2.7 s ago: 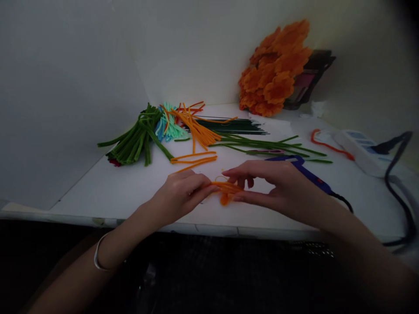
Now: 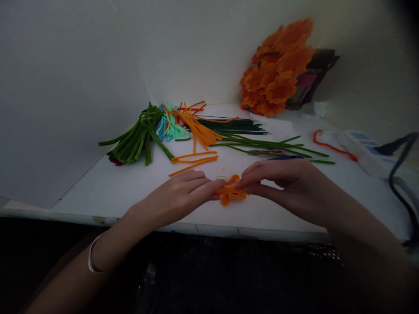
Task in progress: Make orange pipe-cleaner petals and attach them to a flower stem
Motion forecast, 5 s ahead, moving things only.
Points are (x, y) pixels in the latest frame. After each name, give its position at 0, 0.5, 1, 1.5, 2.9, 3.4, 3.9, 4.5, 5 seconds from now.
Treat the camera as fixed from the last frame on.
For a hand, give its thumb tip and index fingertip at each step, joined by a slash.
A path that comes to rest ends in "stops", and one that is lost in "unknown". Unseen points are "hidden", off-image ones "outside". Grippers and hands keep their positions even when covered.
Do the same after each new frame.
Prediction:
orange pipe cleaner: (229, 189) (229, 191) (220, 183) (226, 191) (233, 185) (220, 187) (223, 186) (223, 202) (220, 195)
left hand: (214, 197)/(227, 184) (214, 197)/(221, 195) (218, 178)/(218, 183) (220, 182)/(218, 190) (215, 185)/(218, 170) (213, 179)/(217, 186) (213, 188)/(219, 187) (222, 200)/(220, 208) (219, 192)/(218, 199)
right hand: (243, 189)/(236, 189) (247, 192)/(240, 194) (231, 188)/(219, 182) (234, 191)/(225, 187) (230, 185)/(230, 189) (221, 193)/(217, 191) (230, 185)/(229, 195) (234, 200)/(227, 206) (228, 193)/(223, 193)

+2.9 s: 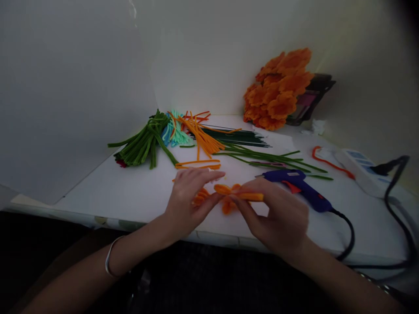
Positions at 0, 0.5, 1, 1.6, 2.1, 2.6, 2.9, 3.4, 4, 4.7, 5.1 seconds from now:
orange pipe cleaner: (237, 194) (224, 195) (227, 194) (226, 209) (224, 203) (228, 199) (228, 202) (228, 202) (228, 202) (224, 205) (228, 215)
left hand: (219, 192)/(223, 178) (218, 186)/(221, 193) (217, 195)/(222, 194) (226, 207)/(222, 215) (223, 199)/(221, 206) (225, 197)/(227, 202) (225, 199)/(229, 205) (226, 198)/(227, 205) (221, 199)/(226, 201) (227, 198)/(228, 207) (230, 204)/(231, 212)
right hand: (234, 193)/(234, 197) (225, 200)/(222, 198) (233, 193)/(231, 203) (237, 209)/(229, 213) (232, 201)/(226, 200) (232, 207)/(235, 190) (234, 211)/(237, 196) (233, 206)/(235, 207) (231, 210)/(225, 194) (230, 212)/(228, 200) (232, 215)/(235, 203)

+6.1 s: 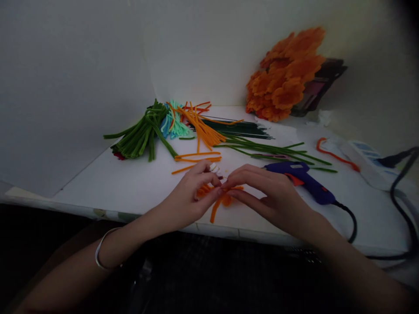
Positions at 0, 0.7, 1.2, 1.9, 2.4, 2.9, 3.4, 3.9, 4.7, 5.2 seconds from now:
orange pipe cleaner: (219, 197) (227, 191) (233, 185) (229, 191) (226, 188) (232, 195) (229, 192) (236, 203) (223, 189) (224, 186)
left hand: (226, 189)/(223, 198) (222, 189)/(224, 191) (220, 186)/(226, 178) (234, 201)/(232, 195) (233, 199)/(233, 201) (232, 203)/(227, 204) (231, 196)/(226, 200) (234, 201)/(235, 211) (223, 186)/(220, 200) (215, 186)/(217, 191)
right hand: (230, 194)/(224, 193) (236, 171)/(236, 179) (241, 168)/(239, 172) (237, 178)/(240, 181) (231, 191)/(236, 196) (237, 203)/(229, 194) (235, 194)/(233, 195) (267, 218)/(235, 214) (233, 192)/(230, 195) (225, 180)/(232, 200)

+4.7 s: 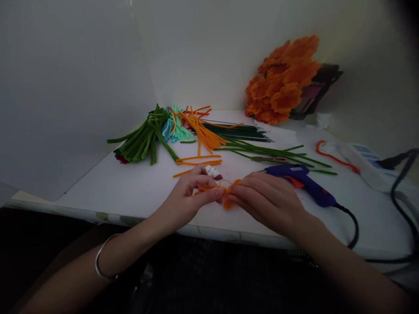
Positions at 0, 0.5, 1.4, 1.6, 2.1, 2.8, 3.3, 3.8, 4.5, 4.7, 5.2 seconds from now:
orange pipe cleaner: (225, 192) (225, 189) (222, 193) (230, 178) (248, 180) stops
orange pipe cleaner: (185, 173) (185, 173) (185, 173) (191, 170) (204, 163) (220, 154) (230, 197) (234, 189) (239, 196) (241, 194) (246, 192)
left hand: (224, 189)/(222, 202) (216, 189)/(219, 193) (209, 187)/(207, 192) (210, 170)/(217, 176) (210, 176)/(211, 179) (213, 170)/(210, 174) (226, 185)/(236, 193) (209, 167)/(223, 184) (240, 202)/(234, 229) (232, 188)/(245, 203) (236, 195)/(239, 211)
right hand: (233, 194)/(231, 197) (226, 183)/(234, 203) (228, 189)/(241, 202) (239, 177)/(242, 192) (252, 171)/(248, 171) (253, 177)/(244, 158) (235, 219)/(227, 217) (251, 192)/(247, 188) (236, 191)/(236, 197) (245, 183)/(245, 189) (251, 181)/(248, 185)

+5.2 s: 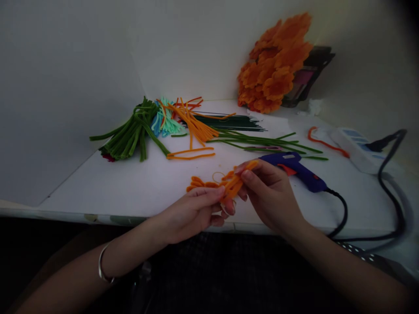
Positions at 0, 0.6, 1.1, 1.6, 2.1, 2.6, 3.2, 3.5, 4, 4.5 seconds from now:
orange pipe cleaner: (236, 183) (239, 184) (220, 181) (220, 181) (224, 187) (227, 200) (228, 191) (223, 185) (223, 187) (222, 188)
left hand: (226, 187)/(230, 203) (227, 189)/(224, 208) (220, 182)/(221, 184) (217, 182)/(221, 186) (218, 185)/(222, 186) (214, 191)/(227, 193) (219, 184)/(221, 189) (218, 185)/(222, 190) (214, 188)/(221, 190) (217, 188)/(222, 196)
right hand: (241, 172)/(239, 176) (248, 173)/(244, 175) (236, 192)/(223, 190) (234, 189)/(224, 189) (229, 189)/(224, 190) (222, 194)/(224, 199) (229, 193)/(228, 192) (228, 186)/(225, 186) (227, 195)/(223, 200) (230, 192)/(225, 195)

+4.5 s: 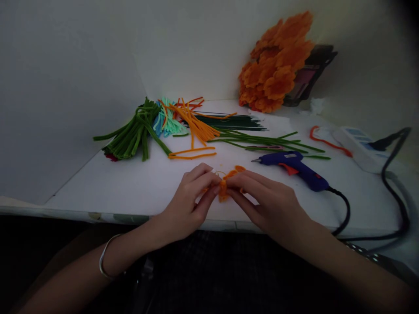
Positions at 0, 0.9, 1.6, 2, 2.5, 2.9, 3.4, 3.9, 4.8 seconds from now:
orange pipe cleaner: (223, 187) (226, 191) (230, 183) (230, 180) (234, 193) (228, 197) (226, 191) (231, 192) (226, 186)
left hand: (219, 187)/(224, 194) (223, 194)/(225, 204) (226, 189)/(228, 197) (224, 188)/(226, 193) (225, 194)/(234, 181) (232, 212)/(238, 195) (233, 200)/(217, 205) (235, 210)/(232, 193) (229, 192)/(226, 206)
right hand: (232, 190)/(227, 194) (231, 177)/(234, 183) (235, 166)/(233, 175) (241, 168)/(238, 171) (237, 171)/(235, 178) (232, 175)/(232, 180) (233, 188)/(232, 190) (237, 191)/(236, 193) (231, 183)/(225, 174)

